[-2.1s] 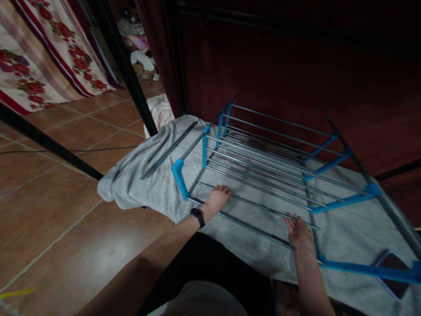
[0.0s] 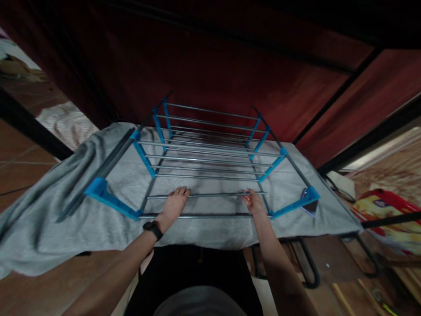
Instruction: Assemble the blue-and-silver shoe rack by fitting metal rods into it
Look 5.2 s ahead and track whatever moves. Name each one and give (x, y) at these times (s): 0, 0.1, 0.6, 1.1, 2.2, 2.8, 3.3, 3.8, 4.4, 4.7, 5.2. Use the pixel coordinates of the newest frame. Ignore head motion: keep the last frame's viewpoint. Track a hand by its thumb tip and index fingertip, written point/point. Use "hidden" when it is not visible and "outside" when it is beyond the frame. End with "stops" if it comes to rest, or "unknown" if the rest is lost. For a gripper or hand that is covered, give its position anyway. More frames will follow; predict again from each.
left hand: (183, 197)/(189, 194) (182, 197)/(189, 193) (181, 196)/(186, 191) (179, 195)/(181, 191) (165, 193)/(163, 192) (160, 190)/(152, 187) (160, 192)/(156, 191) (164, 192)/(160, 191) (162, 192)/(161, 191) (163, 193)/(161, 189) (159, 191)/(160, 188)
right hand: (248, 190)/(250, 191) (247, 189)/(250, 191) (249, 189)/(250, 190) (249, 188)/(251, 191) (249, 190)/(250, 191) (249, 189)/(250, 191) (249, 192)/(249, 192) (249, 193)/(250, 192) (249, 190)/(252, 192) (250, 189)/(255, 191) (258, 189)/(261, 191)

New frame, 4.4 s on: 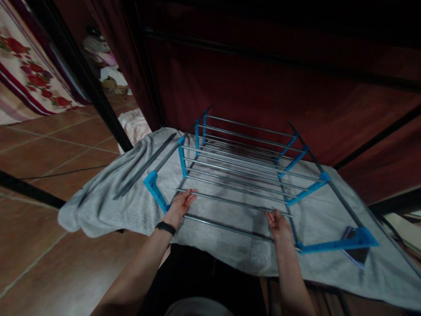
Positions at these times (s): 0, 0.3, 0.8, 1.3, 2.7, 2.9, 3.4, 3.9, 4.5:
silver metal rod: (233, 202) (229, 199) (232, 201) (234, 203) (228, 191) (223, 187) (211, 179) (206, 174) (196, 157)
left hand: (190, 192)/(190, 191) (190, 193)/(190, 189) (187, 190)/(189, 188) (190, 191)/(191, 188) (207, 175)/(200, 165) (211, 176)/(203, 165) (214, 176)/(207, 166) (219, 179)/(215, 171) (217, 175)/(211, 164)
right hand: (274, 210)/(278, 213) (277, 210)/(283, 213) (287, 212)/(290, 214) (287, 216)/(292, 220) (281, 225)/(285, 223) (277, 224)/(281, 224) (266, 221)/(269, 219) (258, 219)/(261, 224) (259, 224)/(259, 216)

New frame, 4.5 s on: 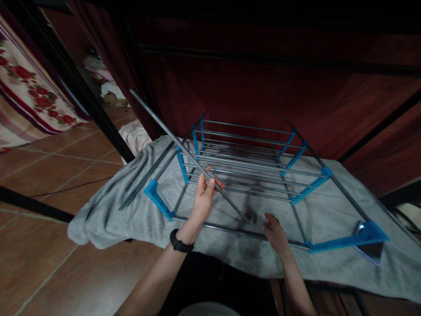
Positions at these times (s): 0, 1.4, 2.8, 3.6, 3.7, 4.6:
silver metal rod: (195, 162) (218, 127) (251, 195) (243, 201) (241, 201) (247, 205)
left hand: (216, 179)/(210, 169) (229, 181)/(229, 169) (226, 201)/(234, 193) (216, 203)/(221, 197) (213, 202)/(218, 197) (194, 197)/(194, 194)
right hand: (265, 224)/(264, 217) (246, 221)/(243, 213) (318, 197)/(318, 193) (303, 201)/(305, 205) (302, 202)/(304, 207) (295, 213)/(296, 215)

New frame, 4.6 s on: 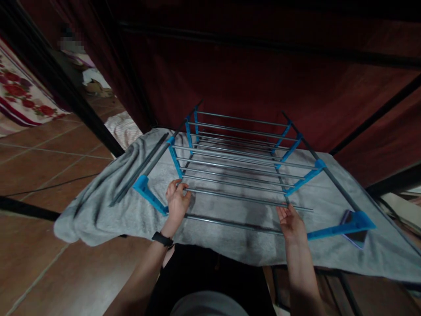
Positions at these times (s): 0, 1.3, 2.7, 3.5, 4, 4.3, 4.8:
silver metal rod: (242, 198) (238, 203) (228, 205) (236, 204) (242, 203) stops
left hand: (188, 192)/(188, 188) (186, 193)/(183, 192) (183, 197)/(185, 191) (195, 198)/(194, 194) (206, 198)/(204, 195) (210, 199)/(209, 198) (218, 201)/(223, 198)
right hand: (288, 205)/(289, 207) (278, 211)/(279, 209) (282, 213)/(285, 216) (277, 210)/(280, 210) (270, 208)/(272, 208) stops

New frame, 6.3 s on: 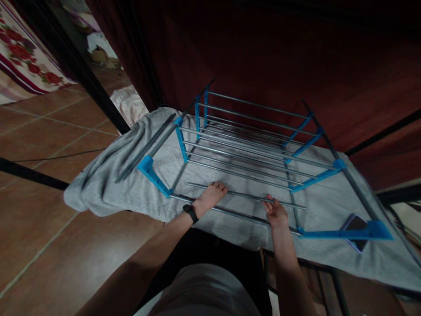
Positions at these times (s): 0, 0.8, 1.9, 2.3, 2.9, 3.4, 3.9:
silver metal rod: (245, 195) (238, 192) (233, 190) stops
left hand: (221, 194)/(225, 194) (219, 190)/(222, 189) (217, 189)/(215, 188) stops

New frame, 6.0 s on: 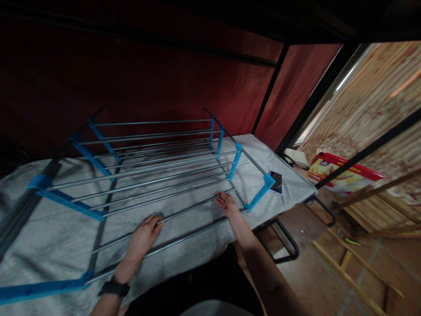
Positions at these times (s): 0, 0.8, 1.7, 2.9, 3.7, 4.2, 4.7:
silver metal rod: (178, 213) (176, 220) (189, 224) (191, 225) (182, 223) (178, 222) (179, 219)
left hand: (163, 223)/(163, 222) (159, 232)/(159, 230) (166, 242)/(168, 234) (167, 242)/(170, 237) (165, 234)/(167, 232) (163, 232)/(166, 229) (164, 229)/(166, 226)
right hand: (220, 192)/(223, 194) (227, 196)/(229, 195) (233, 202)/(233, 200) (233, 202)/(233, 200) (230, 201)/(231, 199) (226, 201)/(230, 197) (224, 199)/(227, 197)

